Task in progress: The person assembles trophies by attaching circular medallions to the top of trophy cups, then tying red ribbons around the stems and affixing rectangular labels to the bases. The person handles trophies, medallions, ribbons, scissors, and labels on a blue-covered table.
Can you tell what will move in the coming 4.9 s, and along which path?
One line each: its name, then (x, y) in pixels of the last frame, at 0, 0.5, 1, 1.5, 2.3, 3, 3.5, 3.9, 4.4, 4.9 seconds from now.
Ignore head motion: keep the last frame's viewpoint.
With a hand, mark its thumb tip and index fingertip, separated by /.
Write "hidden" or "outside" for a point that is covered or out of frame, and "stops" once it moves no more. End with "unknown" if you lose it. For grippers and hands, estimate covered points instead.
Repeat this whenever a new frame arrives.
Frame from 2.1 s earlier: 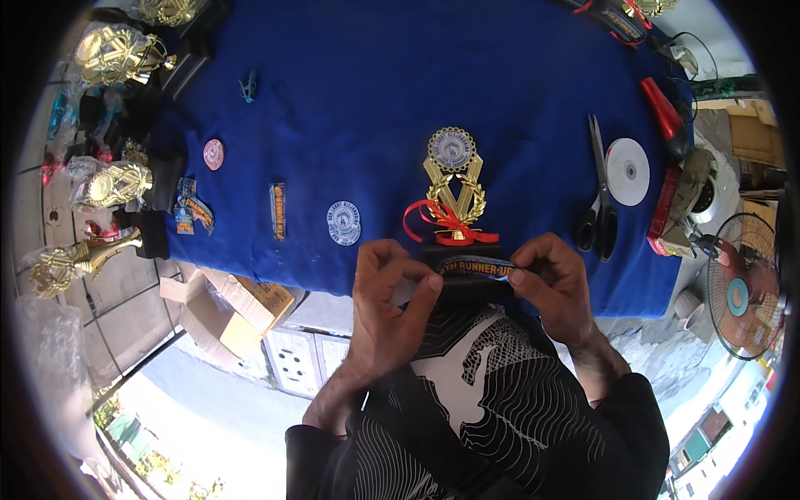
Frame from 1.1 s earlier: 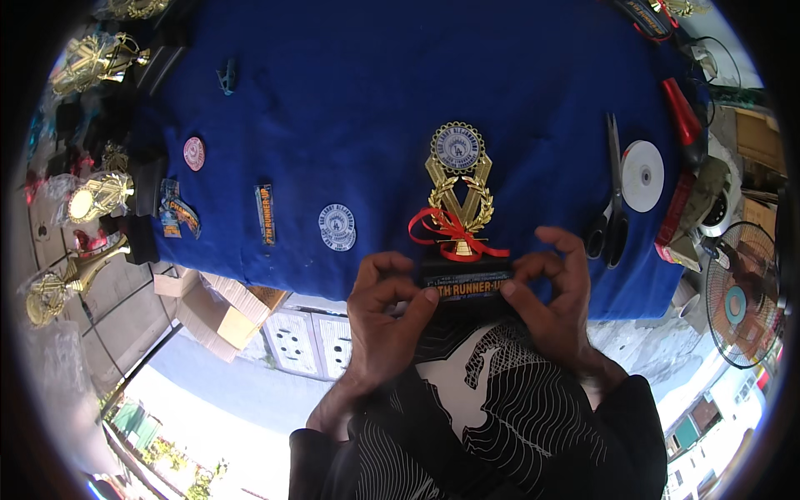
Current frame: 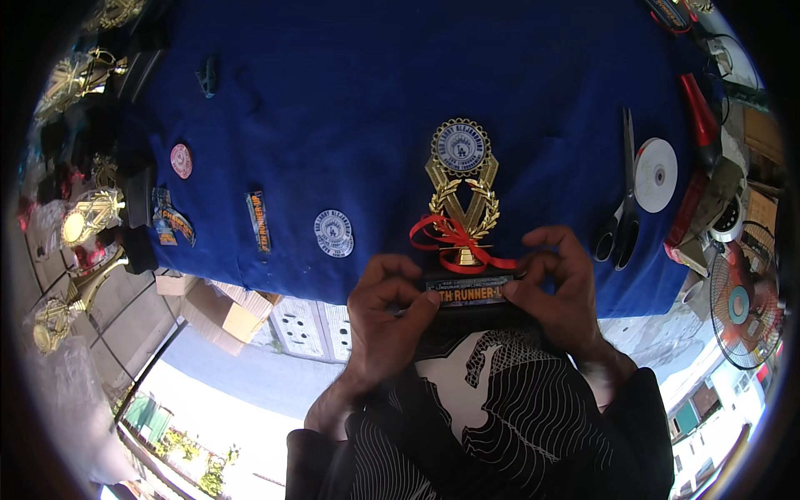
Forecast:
6th runner-up label: (469, 292) (467, 294) (468, 293) (468, 292) (467, 288) (454, 288) (475, 282) (465, 282) (451, 282) (459, 286)
left hand: (433, 296)/(424, 304) (431, 297)/(423, 306) (433, 296)/(424, 308) (434, 295)/(422, 308) (442, 299)/(412, 275) (459, 313)/(429, 249) stops
right hand: (507, 288)/(523, 239) (507, 289)/(521, 244) (505, 286)/(521, 241) (506, 285)/(520, 239) (508, 278)/(529, 219) (427, 266)/(435, 170) (503, 272)/(534, 168) (421, 276)/(428, 174) (434, 285)/(452, 178) (449, 288)/(472, 178)

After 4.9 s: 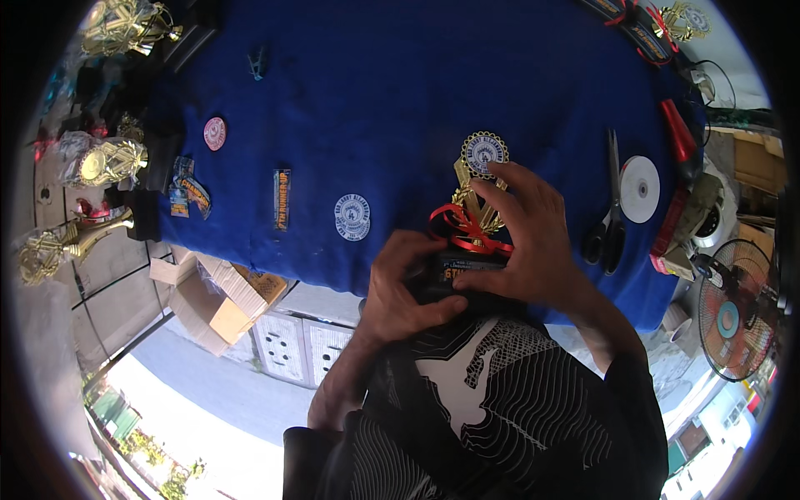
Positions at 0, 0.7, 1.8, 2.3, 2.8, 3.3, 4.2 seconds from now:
gold trophy with red ribbon and medallion: (478, 220) (477, 222) (481, 209) (476, 202) (571, 149) (672, 73) (663, 62)
6th runner-up label: (465, 271) (465, 270) (500, 247) (496, 237) (536, 205) (632, 83) hidden
left hand: (459, 304)/(441, 243) (459, 302)/(444, 242) (477, 282)/(453, 229) (473, 279)/(453, 228) (202, 277)/(213, 270) (170, 301)/(168, 313) (85, 164)/(56, 182)
right hand: (455, 275)/(481, 176) (457, 278)/(485, 175) (526, 201)/(526, 187) (517, 187)/(512, 174) (584, 148)/(578, 143) (674, 88)/(675, 83) (664, 131)/(688, 118)

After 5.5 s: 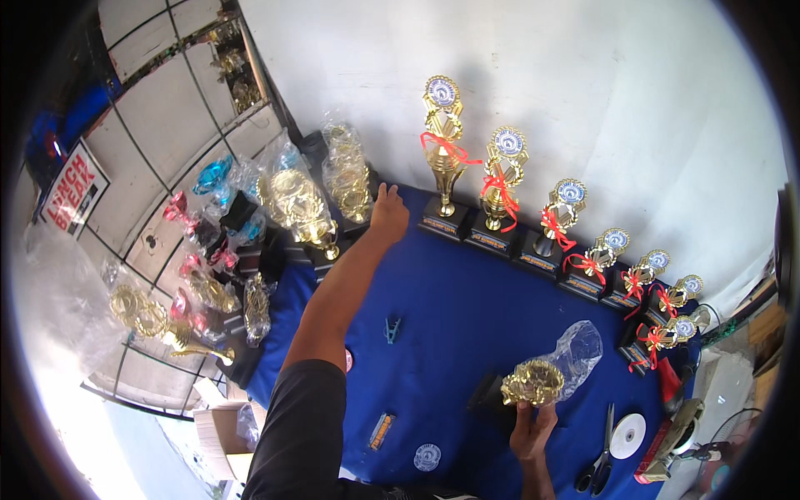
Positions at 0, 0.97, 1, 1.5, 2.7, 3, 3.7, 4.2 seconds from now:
gold wreath trophy with blank disc: (520, 385) (504, 402) (508, 398) (502, 386) (481, 397) (481, 403) (457, 405) (461, 389)
clear plastic trophy bag: (565, 360) (558, 384) (565, 370) (534, 349) (567, 421) (529, 418) (525, 441) (547, 404)
left hand: (397, 222)/(398, 205) (350, 231)/(350, 213) (354, 230)/(355, 212) (463, 447)/(459, 383) (440, 434)/(466, 418) (435, 433)/(459, 428) (395, 429)/(420, 417) (407, 449)/(405, 391)
right hand: (524, 401)/(533, 389) (506, 413)/(506, 404) (509, 411)/(509, 401) (496, 406)/(509, 398) (479, 417)/(482, 409) (505, 390)/(501, 396) (521, 447)/(521, 406) (583, 408)/(567, 412)

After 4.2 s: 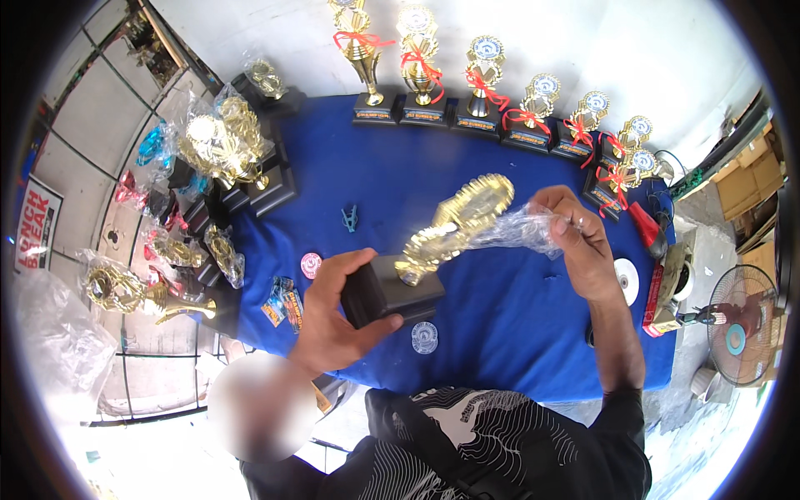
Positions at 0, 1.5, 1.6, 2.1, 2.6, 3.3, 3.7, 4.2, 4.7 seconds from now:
gold wreath trophy with blank disc: (431, 247) (455, 258) (455, 257) (456, 257) (455, 276) (466, 293) (446, 295) (457, 308) (479, 334)
clear plastic trophy bag: (520, 231) (469, 294) (460, 309) (496, 288) (501, 296) (504, 300) (500, 310) (493, 324) (504, 349)
left hand: (396, 321)/(372, 252) (429, 322)/(402, 272) (431, 321)/(402, 270) (415, 329)/(399, 266) (413, 347)/(402, 279) (429, 336)/(437, 299) (468, 360)/(414, 289) (461, 371)/(404, 305) (475, 393)/(428, 327)
right hand: (557, 217)/(543, 233) (447, 286)/(446, 273) (443, 296)/(435, 293) (470, 298)/(479, 292) (475, 302)/(463, 302) (486, 296)/(476, 313) (488, 304)/(473, 314) (473, 332)/(465, 321) (476, 358)/(461, 347)

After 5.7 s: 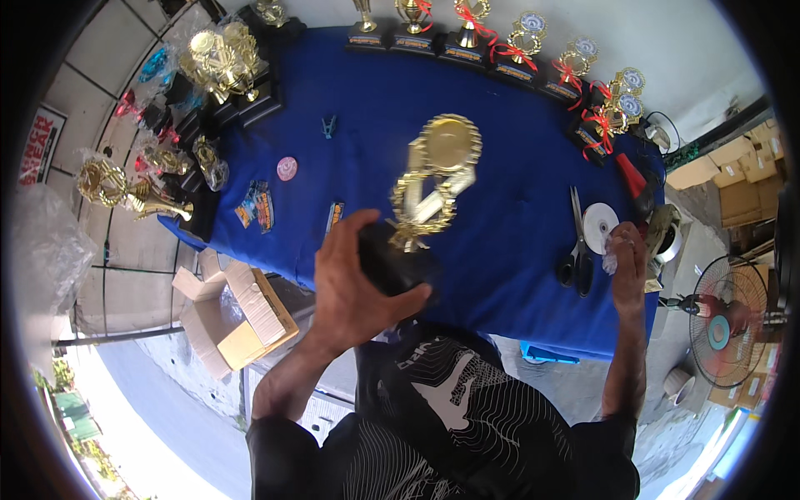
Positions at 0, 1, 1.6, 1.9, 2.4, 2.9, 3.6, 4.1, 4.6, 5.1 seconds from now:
gold wreath trophy with blank disc: (420, 210) (475, 207) (475, 207) (492, 219) (468, 240) (456, 220) stops
clear plastic trophy bag: (612, 256) (211, 284) (250, 321) hidden hidden hidden hidden hidden hidden hidden
7th runner-up label: (334, 217) (334, 217) (334, 217) (334, 217) (334, 217) (381, 230) (455, 261) (452, 266) (454, 272) (451, 289)
left hand: (418, 288)/(373, 219) (210, 286)/(201, 280) (255, 313)/(259, 315) (221, 306)/(222, 308) (320, 230)/(318, 217) (383, 243)/(380, 227) (440, 277)/(448, 260) (441, 272)/(444, 258) (443, 275)/(445, 262) (451, 269)/(454, 263)
right hand: (618, 233)/(613, 240) (254, 215)/(257, 192) (448, 220)/(467, 186) (479, 265)/(497, 221) (477, 303)/(467, 252) (468, 270)/(462, 243) (462, 277)/(462, 247) (460, 280)/(459, 247) (463, 277)/(459, 250) (462, 288)/(464, 278)

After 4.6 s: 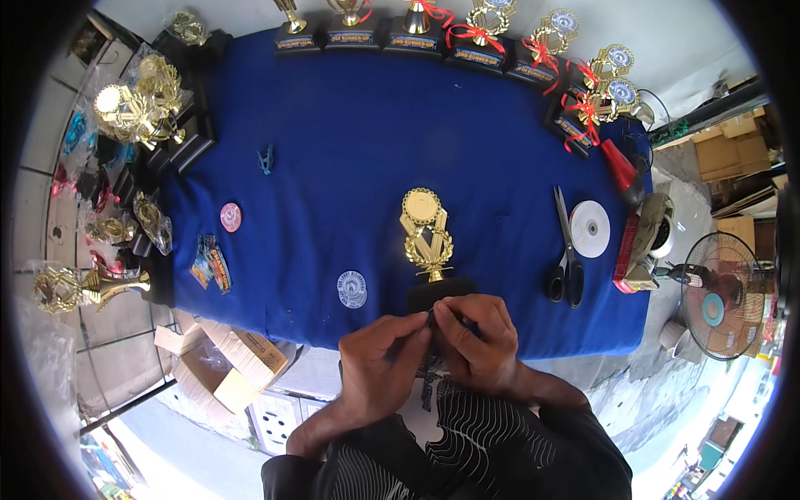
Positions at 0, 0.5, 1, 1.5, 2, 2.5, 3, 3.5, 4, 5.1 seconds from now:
7th runner-up label: (432, 332) (433, 355) (458, 302) (450, 311) (445, 317) (449, 316) (447, 314) (447, 314) (447, 312) (450, 298)
white label backing paper: hidden (444, 327) (350, 341) (387, 339) (385, 342) (391, 339) hidden hidden hidden hidden
left hand: (421, 332)/(421, 316) (429, 327)/(432, 319) (348, 317)/(341, 308) (413, 332)/(409, 328) (412, 335)/(408, 332) (420, 327)/(414, 329) (418, 323)/(413, 328) (418, 322)/(412, 329) (418, 321)/(412, 327) (426, 299)/(406, 307)
right hand: (444, 326)/(436, 307) (445, 339)/(446, 336) (493, 312)/(497, 297) (486, 317)/(489, 303) (480, 314)/(482, 296) (481, 307)/(495, 266) (479, 305)/(488, 269) (477, 303)/(488, 270) (475, 301)/(488, 270) (464, 434)/(445, 366)

